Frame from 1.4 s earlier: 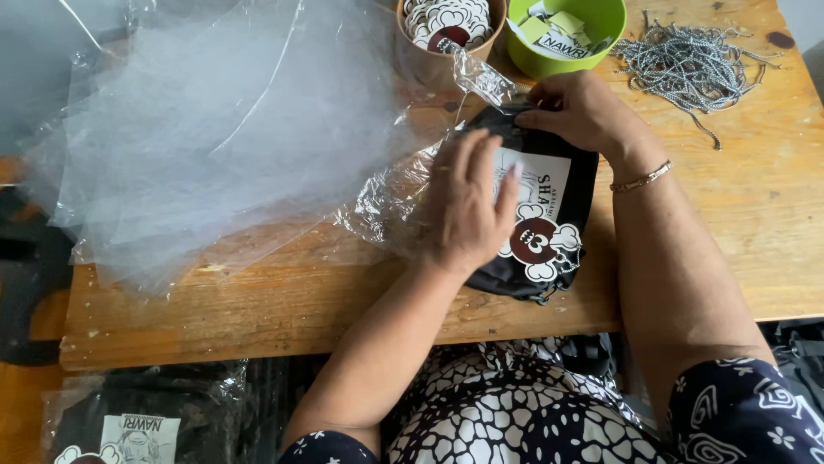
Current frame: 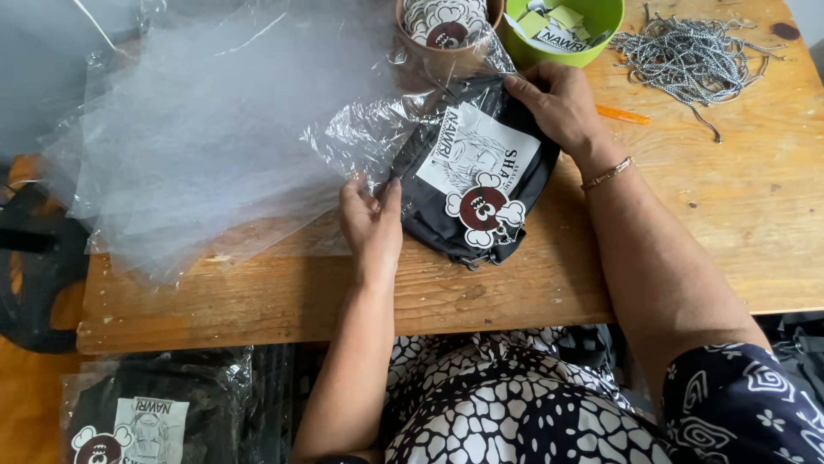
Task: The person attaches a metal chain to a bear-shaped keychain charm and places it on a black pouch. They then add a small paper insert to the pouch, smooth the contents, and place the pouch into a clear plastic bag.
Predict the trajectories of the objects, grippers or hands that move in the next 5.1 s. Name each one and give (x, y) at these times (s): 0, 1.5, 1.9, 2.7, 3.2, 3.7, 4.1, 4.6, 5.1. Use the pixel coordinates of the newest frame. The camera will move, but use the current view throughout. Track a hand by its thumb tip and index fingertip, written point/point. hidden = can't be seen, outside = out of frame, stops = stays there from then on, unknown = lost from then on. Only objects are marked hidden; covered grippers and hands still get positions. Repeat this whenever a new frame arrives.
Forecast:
black pouch with white label and charm: (476, 170) (462, 180) stops
left hand: (395, 182)/(364, 175) (404, 167)/(370, 178) (415, 170)/(378, 170) (420, 170)/(382, 181) (429, 172)/(384, 181) (424, 173)/(385, 180) (425, 175)/(385, 172) stops
right hand: (506, 82)/(512, 89) (463, 139)/(494, 88) (460, 147)/(493, 90) (447, 150)/(491, 90) (453, 148)/(493, 94) (445, 184)/(491, 95) (430, 175)/(491, 107) (442, 146)/(498, 109) (443, 149)/(499, 109)

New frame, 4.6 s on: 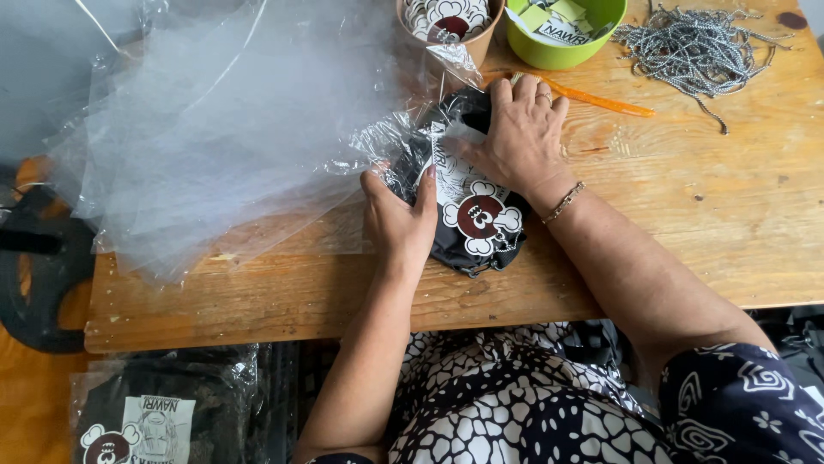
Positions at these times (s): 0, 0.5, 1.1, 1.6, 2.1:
right hand: (443, 141)/(499, 103) (444, 145)/(501, 103) (439, 146)/(501, 105) (446, 171)/(499, 104) (451, 170)/(498, 100)

